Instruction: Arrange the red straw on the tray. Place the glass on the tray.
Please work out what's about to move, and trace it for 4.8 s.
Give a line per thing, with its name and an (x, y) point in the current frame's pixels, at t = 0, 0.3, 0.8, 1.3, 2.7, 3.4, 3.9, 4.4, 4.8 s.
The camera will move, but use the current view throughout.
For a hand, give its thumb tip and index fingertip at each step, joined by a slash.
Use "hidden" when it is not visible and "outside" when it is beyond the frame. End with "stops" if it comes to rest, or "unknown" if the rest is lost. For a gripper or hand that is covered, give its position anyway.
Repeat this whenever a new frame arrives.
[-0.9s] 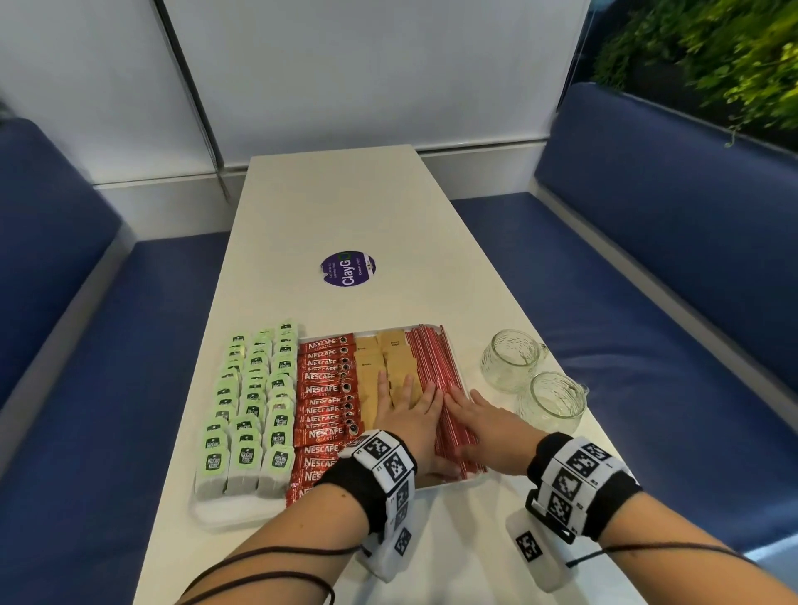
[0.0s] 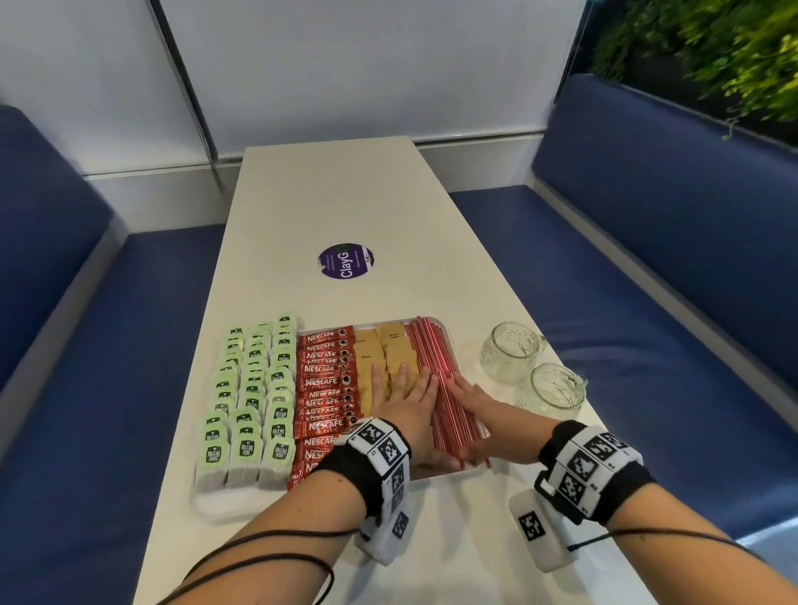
bunch of red straws: (443, 384) (441, 387) (429, 373) stops
clear glass mug: (552, 393) (552, 393) (552, 393) (552, 393) (416, 493) (372, 378) (365, 364) (389, 357) (449, 345)
clear glass mug: (511, 352) (511, 352) (511, 352) (511, 352) (511, 352) (493, 343) (454, 308) (462, 306) (462, 306)
white tray of sachets: (339, 412) (339, 412) (337, 408) (331, 394) (326, 386) stops
left hand: (462, 464)/(433, 370) (445, 467)/(410, 366) (339, 509)/(278, 394) (306, 501)/(245, 388) (434, 562)/(415, 461) (397, 405)/(366, 347) (395, 377)/(353, 336) (432, 373)/(380, 328) (481, 370)/(434, 319)
right hand: (461, 457)/(450, 379) (450, 449)/(451, 374) (410, 478)/(452, 369) (405, 473)/(442, 347) (411, 484)/(438, 461) (487, 351)/(519, 313) (446, 312)/(475, 280) (398, 341)/(401, 350) (464, 326)/(464, 343)

